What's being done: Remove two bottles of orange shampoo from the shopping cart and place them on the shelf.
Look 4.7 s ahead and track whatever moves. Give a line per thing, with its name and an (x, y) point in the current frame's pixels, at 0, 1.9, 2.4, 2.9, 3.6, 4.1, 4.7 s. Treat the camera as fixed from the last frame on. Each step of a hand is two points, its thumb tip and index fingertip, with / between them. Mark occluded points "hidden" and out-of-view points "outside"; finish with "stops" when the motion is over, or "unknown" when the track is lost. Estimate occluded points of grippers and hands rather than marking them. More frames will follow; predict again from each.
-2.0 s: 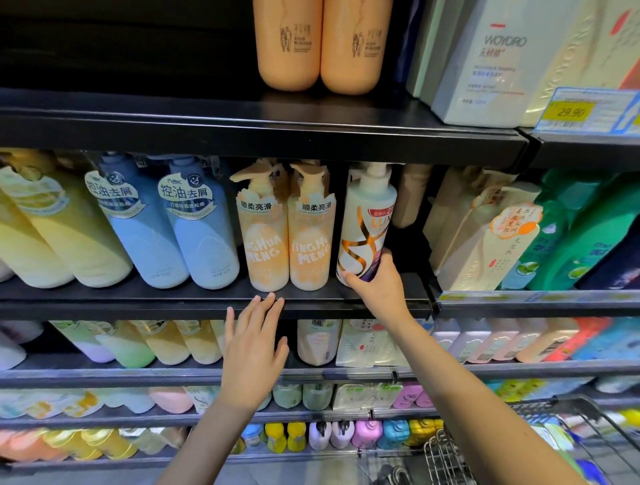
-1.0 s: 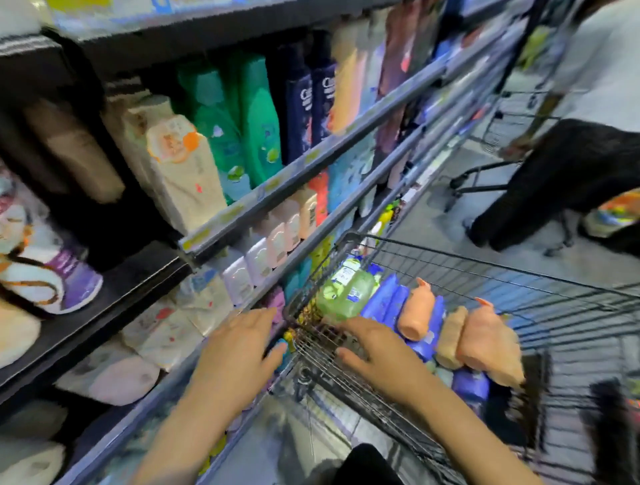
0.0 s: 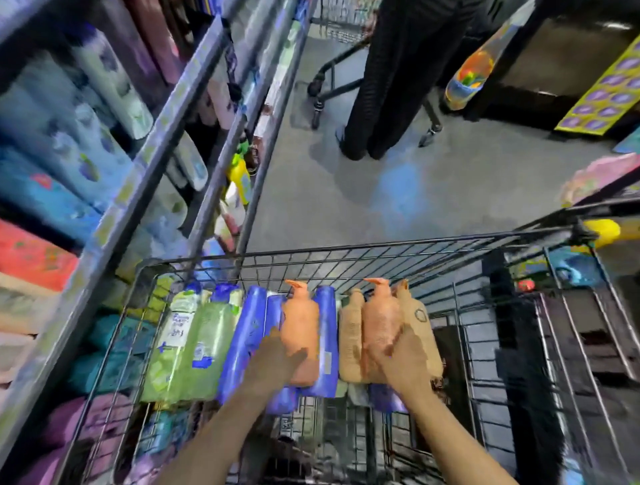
orange pump shampoo bottle: (300, 335) outside hidden hidden hidden hidden hidden

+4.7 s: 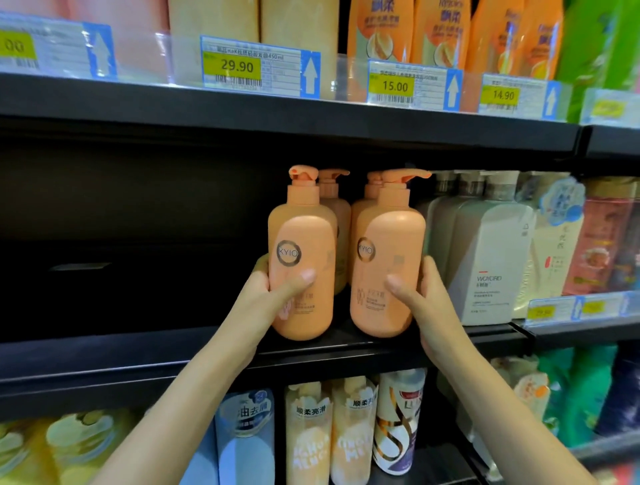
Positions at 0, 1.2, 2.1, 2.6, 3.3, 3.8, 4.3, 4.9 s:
orange pump shampoo bottle: (302, 260) (304, 257) (316, 249) stops
orange pump shampoo bottle: (387, 260) (396, 260) (398, 253) (399, 255) (425, 295) stops
left hand: (321, 273)/(300, 256) (332, 296)/(293, 257) (343, 282)/(308, 254) (335, 322)/(295, 284) outside unknown
right hand: (379, 285)/(394, 251) (370, 297)/(405, 253) (373, 287)/(398, 259) (380, 298)/(403, 278) unknown

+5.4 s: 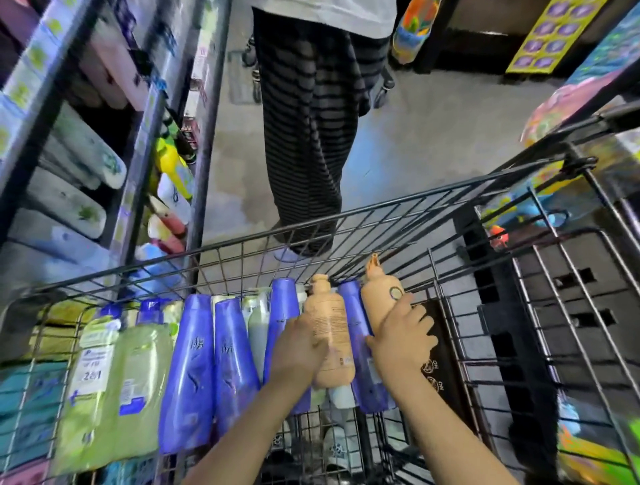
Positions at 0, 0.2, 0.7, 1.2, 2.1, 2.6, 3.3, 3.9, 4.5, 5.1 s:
yellowish-orange pump shampoo bottle: (328, 334) (327, 334) (330, 327) (332, 333) (305, 380) hidden hidden hidden hidden hidden
yellowish-orange pump shampoo bottle: (385, 308) (386, 309) (408, 341) (407, 348) (454, 401) outside hidden hidden hidden hidden
left hand: (323, 337)/(312, 320) (325, 334)/(310, 315) (357, 338)/(307, 306) (360, 343)/(314, 309) (335, 393)/(306, 365) unknown
right hand: (364, 337)/(413, 297) (362, 337)/(409, 309) (390, 357)/(413, 328) (390, 364)/(409, 336) (427, 423)/(442, 380) unknown

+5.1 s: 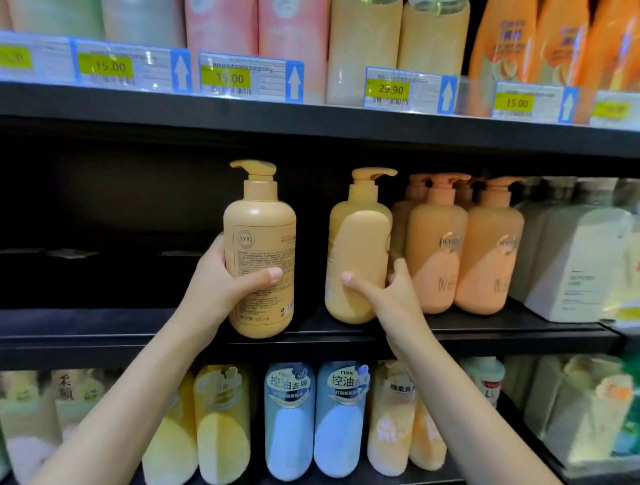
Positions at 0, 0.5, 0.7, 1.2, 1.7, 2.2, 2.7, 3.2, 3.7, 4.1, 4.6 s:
yellowish-orange pump shampoo bottle: (260, 258) (271, 263) (270, 263) (270, 263) (270, 263) (338, 255) (359, 255) (358, 254) (367, 252) (372, 249) (374, 247)
yellowish-orange pump shampoo bottle: (358, 254) (356, 252) (360, 248) (360, 238) (361, 236) (407, 230) stops
left hand: (280, 277)/(265, 233) (289, 281)/(275, 235) (289, 282)/(276, 236) (288, 283)/(275, 236) (289, 282)/(275, 235) (364, 261)/(326, 242) (379, 273)/(330, 234) (385, 288)/(334, 257) (388, 294)/(335, 251) (391, 284)/(343, 250) (390, 285)/(342, 265)
right hand: (340, 275)/(372, 253) (326, 275)/(374, 254) (321, 281)/(377, 264) (338, 271)/(384, 253) (336, 271)/(364, 274) (439, 311)/(457, 270) (444, 318)/(453, 281) (446, 318)/(453, 282) (450, 333)/(456, 303) stops

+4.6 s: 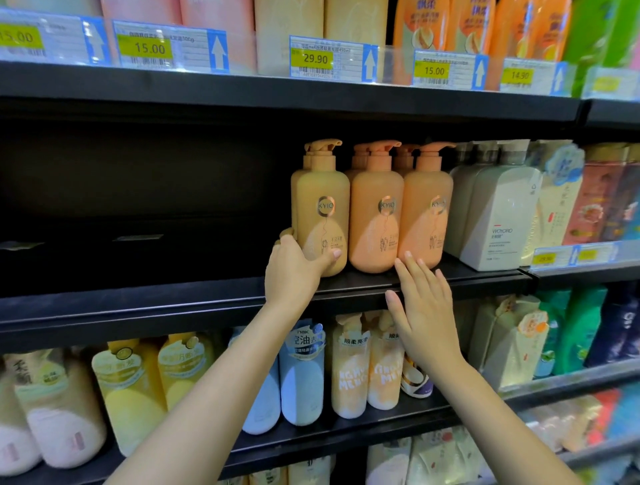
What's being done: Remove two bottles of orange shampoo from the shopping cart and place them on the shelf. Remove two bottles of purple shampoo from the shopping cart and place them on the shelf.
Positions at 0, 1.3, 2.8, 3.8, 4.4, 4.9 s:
left hand: (338, 249)/(294, 235) outside outside outside outside outside
right hand: (388, 287)/(395, 259) outside outside outside outside outside

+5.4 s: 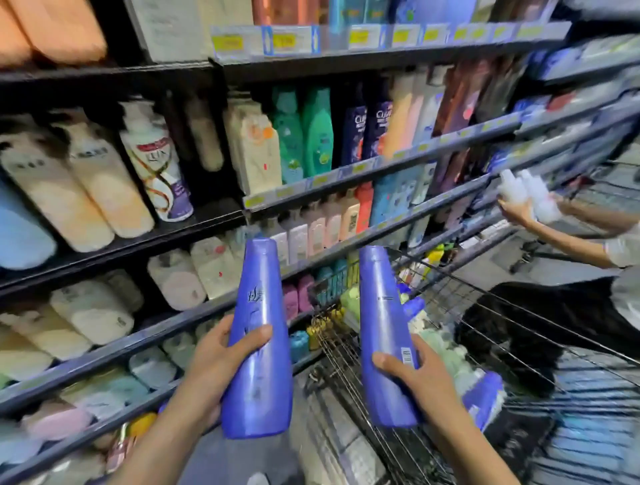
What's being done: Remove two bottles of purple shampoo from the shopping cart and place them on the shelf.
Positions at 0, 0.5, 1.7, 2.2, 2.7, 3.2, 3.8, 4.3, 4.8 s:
purple tapered shampoo bottle: (259, 340) outside outside outside outside outside outside outside outside
purple tapered shampoo bottle: (386, 338) (76, 351) outside outside outside outside outside outside outside
left hand: (269, 333)/(265, 323) outside outside outside outside outside outside outside outside
right hand: (371, 366)/(379, 346) (26, 415)/(92, 350) outside outside outside outside outside outside outside

